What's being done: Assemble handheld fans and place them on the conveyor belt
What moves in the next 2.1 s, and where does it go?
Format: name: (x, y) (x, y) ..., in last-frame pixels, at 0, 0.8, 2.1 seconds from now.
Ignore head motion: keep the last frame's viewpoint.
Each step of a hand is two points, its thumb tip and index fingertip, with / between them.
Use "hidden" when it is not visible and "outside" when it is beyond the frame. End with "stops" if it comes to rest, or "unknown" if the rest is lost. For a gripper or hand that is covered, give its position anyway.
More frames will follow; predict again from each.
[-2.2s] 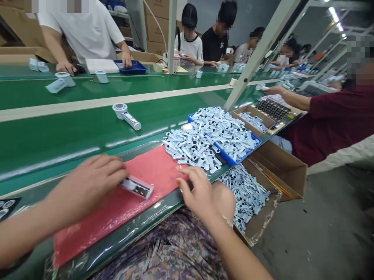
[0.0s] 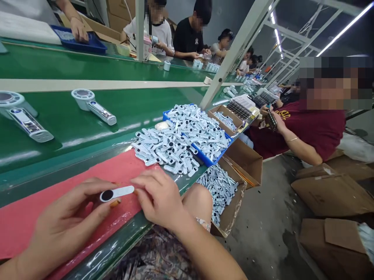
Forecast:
light blue fan cover plate with black dot: (117, 193) (128, 198) (131, 199)
left hand: (113, 200)/(115, 189) (123, 201)/(133, 195) (126, 202)/(134, 195)
right hand: (135, 188)/(127, 182) (168, 149)/(170, 145) (168, 173)/(167, 170)

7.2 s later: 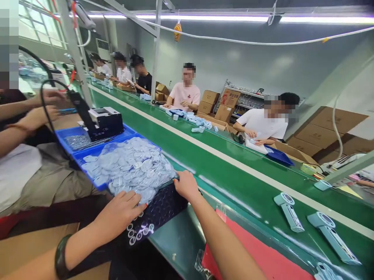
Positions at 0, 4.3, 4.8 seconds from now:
clear plastic bag: (134, 167) (126, 155) (118, 151)
left hand: (136, 206)/(144, 207) (128, 149)/(125, 148) (125, 134)/(124, 136)

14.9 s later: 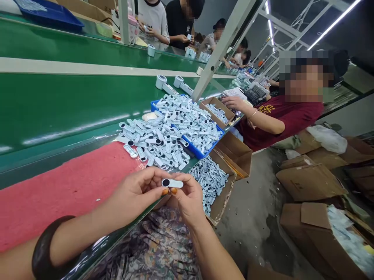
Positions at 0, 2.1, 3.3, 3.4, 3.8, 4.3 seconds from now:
light blue fan cover plate with black dot: (172, 184) (150, 163) (137, 143) (138, 144) (138, 149) (136, 153)
light blue fan cover plate with black dot: hidden (229, 184) (151, 147) (150, 147) (145, 155) (141, 158)
left hand: (166, 186)/(170, 180) (151, 165)/(156, 161) (117, 143)/(126, 136) (117, 144)/(127, 133) (127, 150)/(129, 142) (119, 142)/(123, 154)
right hand: (171, 189)/(174, 182) (230, 176)/(228, 179) (146, 135)/(148, 138) (145, 136)/(147, 139) (138, 137)/(141, 146) (137, 139)/(140, 152)

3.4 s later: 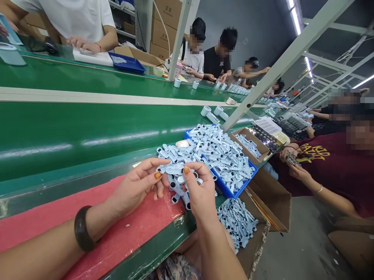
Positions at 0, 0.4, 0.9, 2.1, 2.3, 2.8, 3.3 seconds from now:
light blue fan cover plate with black dot: (172, 169) (170, 174) (169, 178) (174, 174) (174, 172) (186, 169) (176, 173)
light blue fan cover plate with black dot: (187, 180) (181, 187) (177, 189) (176, 182) (177, 181) (194, 177) (185, 190)
left hand: (162, 174)/(169, 162) (168, 180)/(169, 171) (164, 172)/(162, 181) (173, 179)/(173, 175) (172, 179)/(172, 174) (167, 173)/(171, 161) (171, 180)/(176, 173)
right hand: (185, 168)/(184, 170) (179, 169)/(177, 175) (178, 170)/(176, 182) (189, 171)/(179, 158) (195, 166)/(182, 159) (207, 161)/(194, 155) (204, 164)/(185, 156)

